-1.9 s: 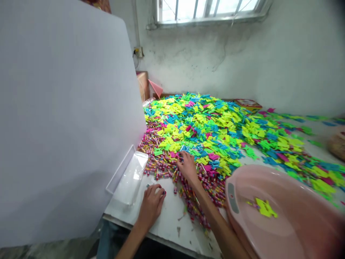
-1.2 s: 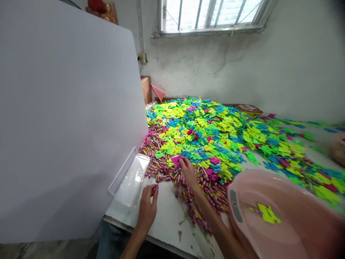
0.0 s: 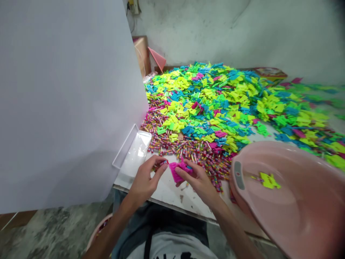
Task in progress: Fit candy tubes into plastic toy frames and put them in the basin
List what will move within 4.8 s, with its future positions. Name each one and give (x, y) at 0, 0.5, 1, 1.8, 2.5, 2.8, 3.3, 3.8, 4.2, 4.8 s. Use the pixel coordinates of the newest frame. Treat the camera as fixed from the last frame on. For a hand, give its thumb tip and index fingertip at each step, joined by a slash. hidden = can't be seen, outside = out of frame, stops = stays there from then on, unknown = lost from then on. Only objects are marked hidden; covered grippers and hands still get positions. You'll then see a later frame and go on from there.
pink plastic toy frame: (179, 171) (179, 174) (175, 177) (173, 180) (180, 179) (179, 181) (177, 182) (175, 183) (173, 185) (171, 183)
candy tube with pink cap: (162, 164) (163, 166) (160, 172) (152, 174) (154, 155) (162, 172) (163, 173) (164, 174) (163, 177) (165, 178)
left hand: (167, 164)/(167, 162) (166, 169)/(168, 166) (161, 175)/(166, 170) (161, 171)/(162, 175) (156, 159)/(158, 155) (167, 173)/(163, 179) (168, 185)/(166, 177) (174, 191)/(165, 180) (174, 195)/(162, 183) (172, 194)/(162, 181)
right hand: (176, 169)/(175, 167) (175, 172)/(176, 172) (171, 176)/(173, 181) (170, 176)/(170, 178) (178, 176)/(176, 176) (176, 177)/(175, 172) (173, 180)/(173, 179) (171, 180)/(172, 182) (170, 183)/(172, 187) (169, 180)/(171, 186)

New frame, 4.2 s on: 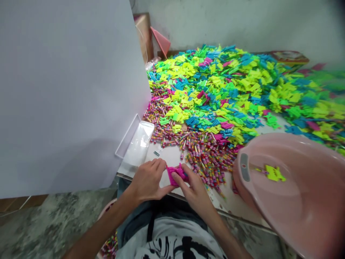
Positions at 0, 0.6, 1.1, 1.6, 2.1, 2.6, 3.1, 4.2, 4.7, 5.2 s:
pink plastic toy frame: (176, 175) (174, 173) (178, 169) (266, 157) (269, 178) stops
yellow plastic toy frame: hidden hidden hidden hidden (177, 128) (180, 125) (180, 144) (181, 164) stops
candy tube with pink cap: hidden hidden hidden hidden hidden hidden (164, 146) (166, 156) (167, 158) (167, 161)
left hand: (176, 184)/(165, 173) (175, 183)/(165, 171) (176, 178)/(169, 172) (173, 150)/(174, 141) (170, 151)/(171, 151) (166, 141)/(167, 142) (168, 143)/(167, 139) (168, 157)/(171, 156) (171, 160)/(172, 157) (169, 163)/(172, 161)
right hand: (173, 173)/(175, 177) (172, 170)/(174, 176) (175, 166)/(175, 167) (258, 157)/(223, 142) (180, 127)/(182, 128) (182, 125)/(183, 123) (180, 141)/(180, 141) (177, 157)/(176, 158) (178, 160)/(177, 161) (174, 165)/(176, 166)

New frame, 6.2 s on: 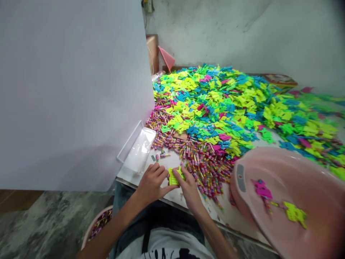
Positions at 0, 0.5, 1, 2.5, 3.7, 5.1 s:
yellow plastic toy frame: (176, 176) (185, 170) (317, 187) hidden (290, 204) (290, 204)
green plastic toy frame: hidden hidden hidden (175, 146) (171, 166) (173, 174)
candy tube with pink cap: hidden hidden (167, 160) (155, 162) (160, 163) (162, 168)
left hand: (177, 186)/(169, 178) (184, 179)/(177, 166) (168, 163)/(168, 158) (157, 157)/(156, 158) (160, 163)/(163, 167) (162, 170)/(168, 168)
right hand: (174, 169)/(172, 171) (185, 172)/(184, 170) (199, 159)/(199, 156) (178, 140)/(178, 141) (174, 160)/(169, 160) (169, 172)/(170, 176)

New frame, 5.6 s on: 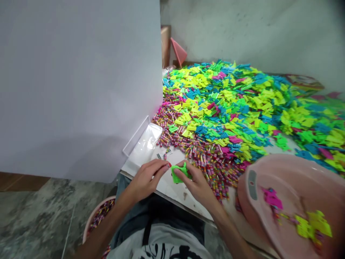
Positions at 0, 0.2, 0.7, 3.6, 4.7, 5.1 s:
green plastic toy frame: (173, 129) (173, 129) (173, 129) (173, 129) (185, 156) (190, 166)
candy tube with pink cap: hidden hidden hidden (167, 159) (169, 159) (175, 168)
left hand: (167, 168)/(172, 167) (167, 169)/(172, 166) (167, 174)/(173, 172) (168, 166)/(167, 158) (166, 162)/(165, 158) (176, 170)/(179, 165)
right hand: (174, 170)/(175, 174) (176, 172)/(175, 174) (176, 177)/(174, 178) (207, 159)/(201, 155) (187, 151)/(184, 152) (185, 157)/(187, 158)

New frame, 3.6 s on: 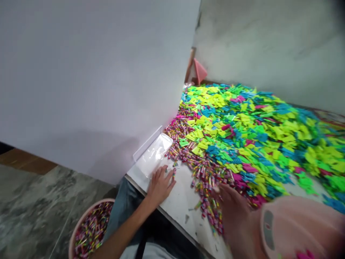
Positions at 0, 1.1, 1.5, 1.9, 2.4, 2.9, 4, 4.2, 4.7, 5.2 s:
green plastic toy frame: (184, 142) (196, 176) (201, 188) (197, 191) (197, 193) hidden (185, 192) (182, 191) stops
candy tube with pink cap: (174, 173) (179, 175) (183, 186) (184, 189) (183, 187) (183, 187) (175, 184) (174, 184) (172, 182) (174, 184)
left hand: (174, 181)/(174, 172) (175, 178)/(175, 173) (185, 189)/(188, 184) (183, 187)/(187, 192) (181, 189)/(186, 187) (182, 193)/(184, 193) (184, 204)/(178, 187) (184, 203)/(178, 187) (183, 199)/(174, 184) (181, 200)/(174, 188)
right hand: (219, 184)/(213, 178) (199, 170)/(195, 171) (197, 177)/(198, 178) (196, 178)/(194, 183) (196, 179)/(197, 184) unknown

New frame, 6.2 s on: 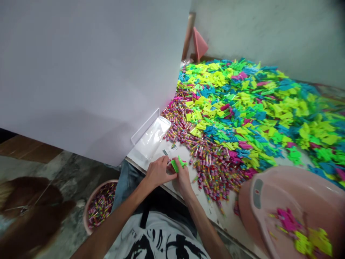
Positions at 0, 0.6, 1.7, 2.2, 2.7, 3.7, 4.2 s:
green plastic toy frame: (177, 165) (177, 163) (175, 158) (244, 168) (272, 226) stops
yellow plastic toy frame: hidden hidden hidden (198, 131) (198, 131) (185, 160) (187, 167)
candy tube with pink cap: hidden hidden hidden (172, 149) (173, 142) (172, 152) (170, 162)
left hand: (175, 172)/(170, 165) (174, 171)/(169, 166) (173, 167)/(170, 163) (176, 157)/(177, 151) (175, 149)/(177, 145) (179, 154)/(176, 152) (178, 161)/(179, 161)
right hand: (177, 157)/(173, 161) (175, 157)/(173, 164) (174, 158)/(174, 158) (235, 173)/(227, 167) (199, 142)/(198, 139) (190, 163)/(186, 167) (191, 161)/(184, 163)

